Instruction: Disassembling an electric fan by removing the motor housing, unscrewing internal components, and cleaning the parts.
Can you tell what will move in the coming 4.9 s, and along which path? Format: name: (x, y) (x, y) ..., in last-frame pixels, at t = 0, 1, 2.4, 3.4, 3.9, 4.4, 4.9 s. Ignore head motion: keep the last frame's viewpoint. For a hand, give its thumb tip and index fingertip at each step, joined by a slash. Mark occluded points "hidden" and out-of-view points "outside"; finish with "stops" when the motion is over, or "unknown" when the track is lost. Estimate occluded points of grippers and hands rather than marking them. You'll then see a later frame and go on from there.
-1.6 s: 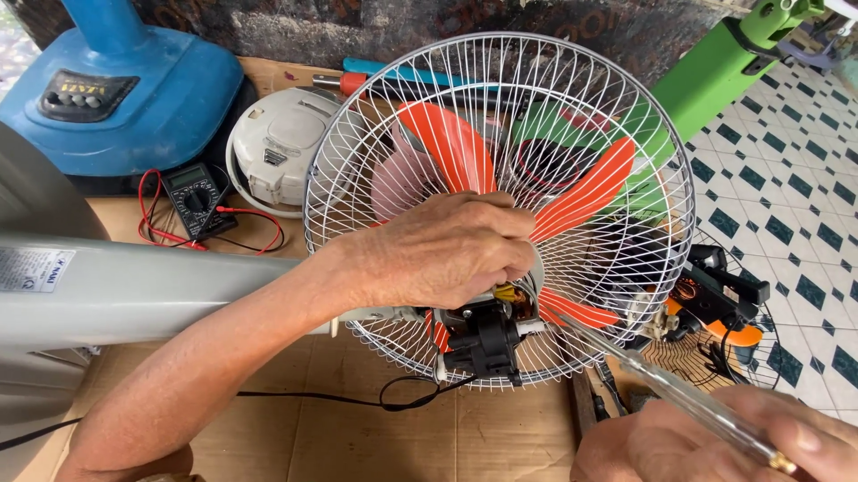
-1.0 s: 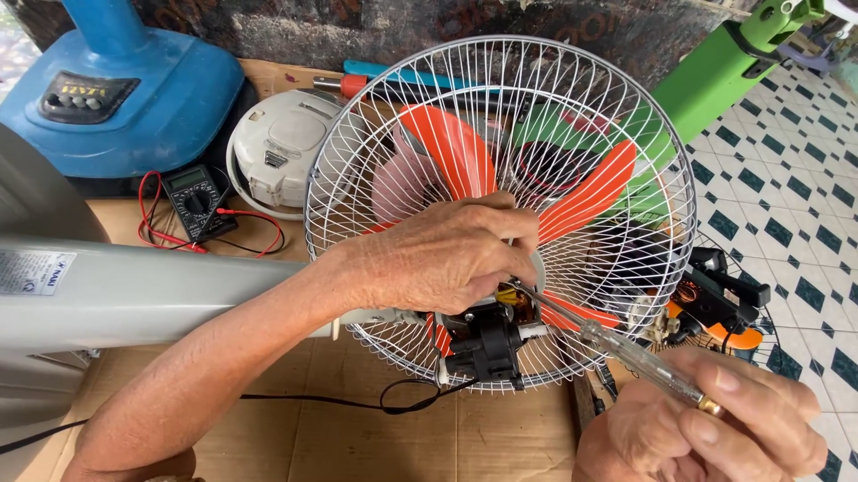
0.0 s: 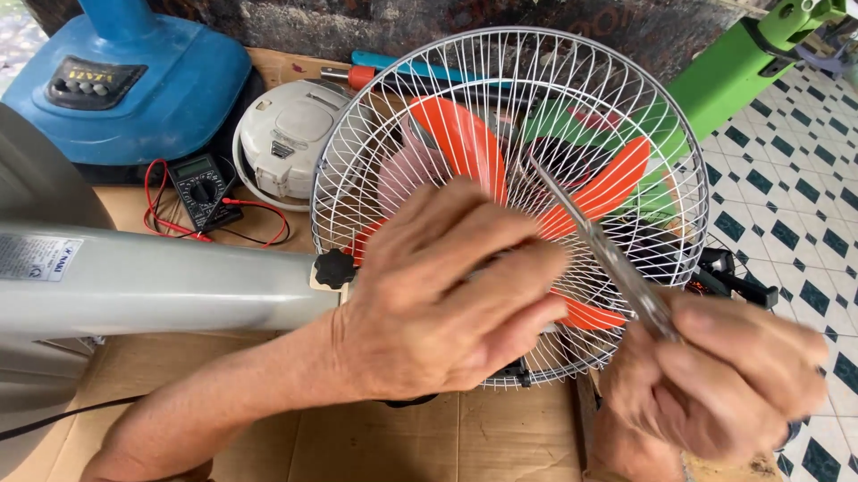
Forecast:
clear tester screwdriver: (610, 257) (283, 279) (294, 308) (283, 311) (280, 305) (308, 299) (317, 294)
left hand: (562, 305)/(564, 262) (307, 306)/(350, 290) (315, 336)/(359, 330) (303, 343)/(350, 337) (302, 335)/(346, 329) (333, 326)/(368, 320) (342, 324)/(377, 314)
right hand: (627, 316)/(657, 346) (526, 274)/(568, 288) (516, 280)/(558, 279) (521, 283)/(557, 280) (538, 283)/(561, 306) (586, 301)/(599, 330) (578, 300)/(589, 295)

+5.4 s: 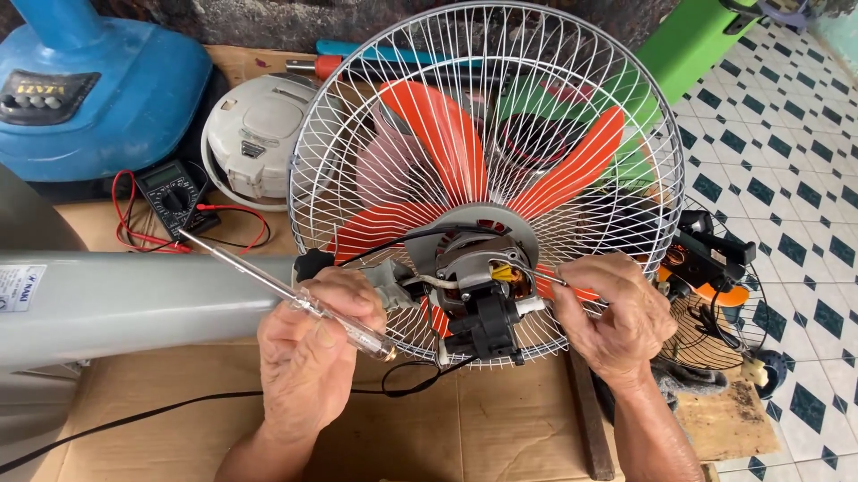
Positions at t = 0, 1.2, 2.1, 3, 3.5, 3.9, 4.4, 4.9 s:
clear tester screwdriver: (300, 301) (279, 387) (437, 427) hidden hidden (520, 419) (440, 432) (434, 408)
small metal screw: (551, 280) (499, 391) stops
gray cleaning rag: (689, 379) (689, 379) (661, 383) (525, 432) (529, 414) (551, 395) (647, 386) (562, 258)
left hand: (335, 327)/(364, 311) (347, 387)/(373, 360) (424, 446)/(422, 424) (521, 446)/(502, 450) (530, 459)/(525, 456) (503, 432)/(489, 422) (432, 422)/(421, 425) (418, 403)/(422, 400)
right hand: (560, 273)/(574, 272) (516, 393)/(521, 390) (638, 399)/(659, 379) (542, 445)/(568, 412) (571, 417)/(595, 399) (630, 433)/(631, 413) (716, 425)/(761, 379) (587, 240)/(578, 213)

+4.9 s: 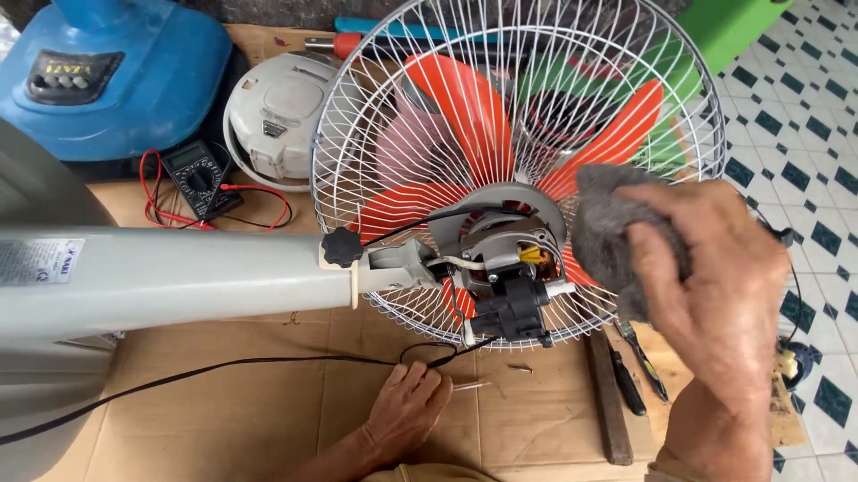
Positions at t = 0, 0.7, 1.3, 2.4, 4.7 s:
clear tester screwdriver: (460, 387) (434, 390) stops
gray cleaning rag: (617, 234) (538, 173) (543, 173) (592, 240) (544, 268)
left hand: (441, 383)/(445, 380) (501, 355)/(456, 327) (451, 296)/(460, 273) (435, 270)/(458, 235) unknown
right hand: (628, 222)/(619, 194) (554, 218)/(549, 212) (578, 233)/(554, 208) (575, 279)/(585, 267) (553, 324)/(566, 316)

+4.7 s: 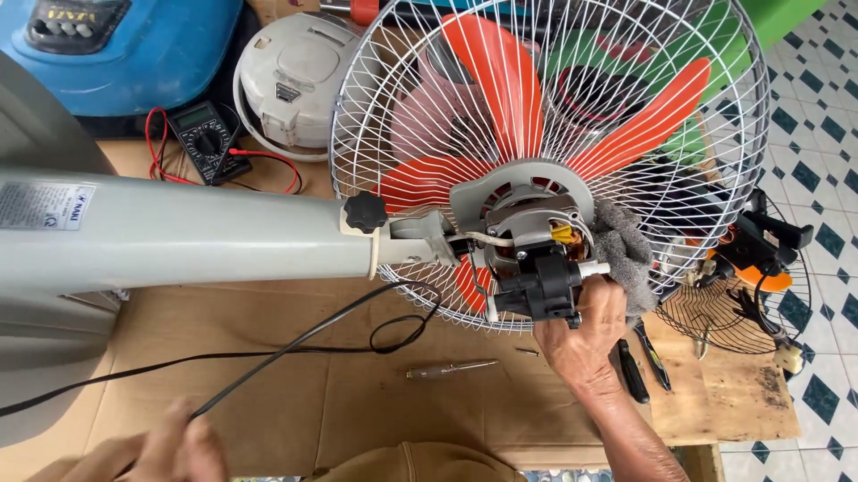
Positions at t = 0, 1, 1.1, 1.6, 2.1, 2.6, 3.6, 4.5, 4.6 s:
gray cleaning rag: (622, 252) (592, 329) (583, 332) (551, 343) (497, 355) (615, 285) (454, 297) (483, 296) (484, 298)
right hand: (565, 309)/(580, 301) (505, 316)/(506, 310) (495, 321)/(498, 292) (465, 293)/(468, 255) (518, 324)/(494, 299) (601, 308)/(622, 282) (460, 319)/(466, 280) (514, 320)/(503, 282) (495, 320)/(502, 284)

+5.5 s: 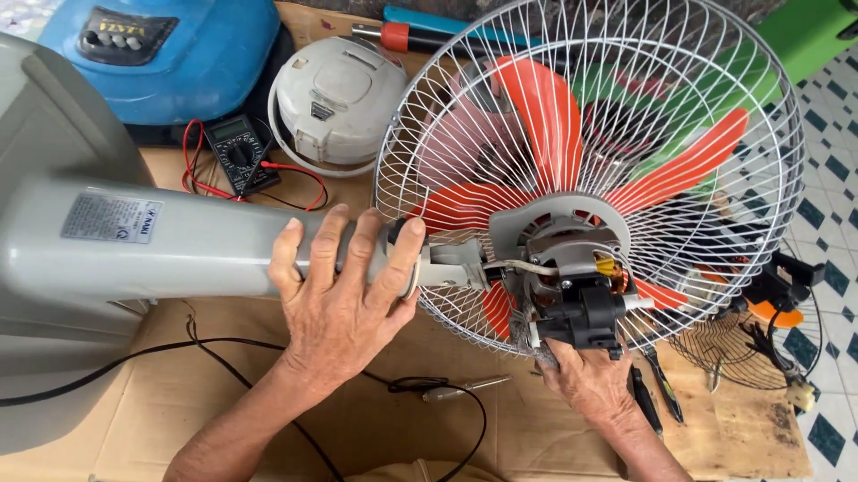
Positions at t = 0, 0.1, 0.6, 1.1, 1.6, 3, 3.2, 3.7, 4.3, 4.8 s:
gray cleaning rag: (534, 341) (537, 342) (580, 358) (763, 260) (529, 222) (619, 219) (506, 217) (582, 202) (628, 240) (621, 265)
left hand: (408, 261)/(413, 219) (406, 261)/(414, 221) (411, 261)/(414, 225) (415, 264)/(415, 221) (413, 267)/(414, 227) (413, 276)/(404, 230) (418, 277)/(403, 229) (431, 282)/(402, 227) (435, 287)/(403, 224) (428, 283)/(400, 225)
right hand: (545, 352)/(547, 333) (548, 354)/(551, 337) (592, 340)/(603, 330) (780, 284)/(810, 266) (538, 222)/(515, 208) (503, 232)/(507, 209) (524, 216)/(534, 194) (594, 200)/(635, 190) (630, 270)/(647, 288) (560, 310)/(610, 301)

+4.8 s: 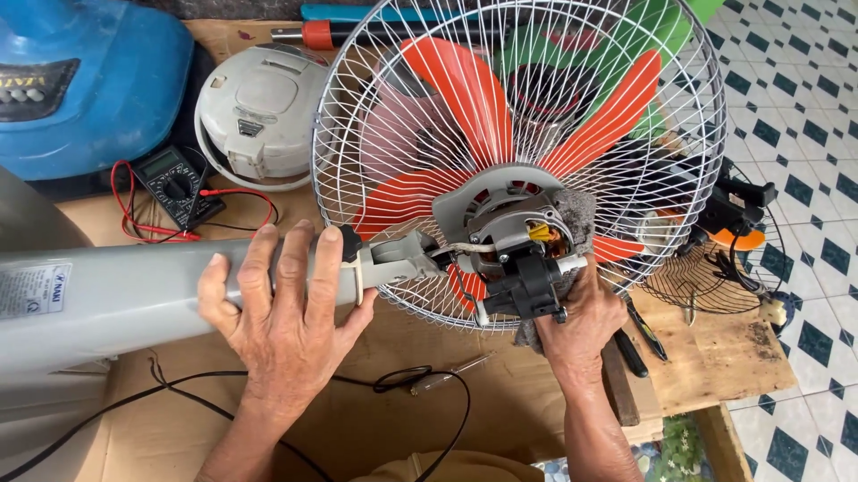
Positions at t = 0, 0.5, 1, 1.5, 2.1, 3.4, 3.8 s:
gray cleaning rag: (574, 221) (552, 169) (456, 182) (542, 141) (527, 163) (444, 205) (537, 160)
right hand: (524, 278)/(572, 258) (579, 160)/(601, 191) (490, 171)/(499, 145) (437, 196)/(456, 182) (427, 207)/(410, 192) (481, 173)/(483, 154) (432, 179)/(433, 187)

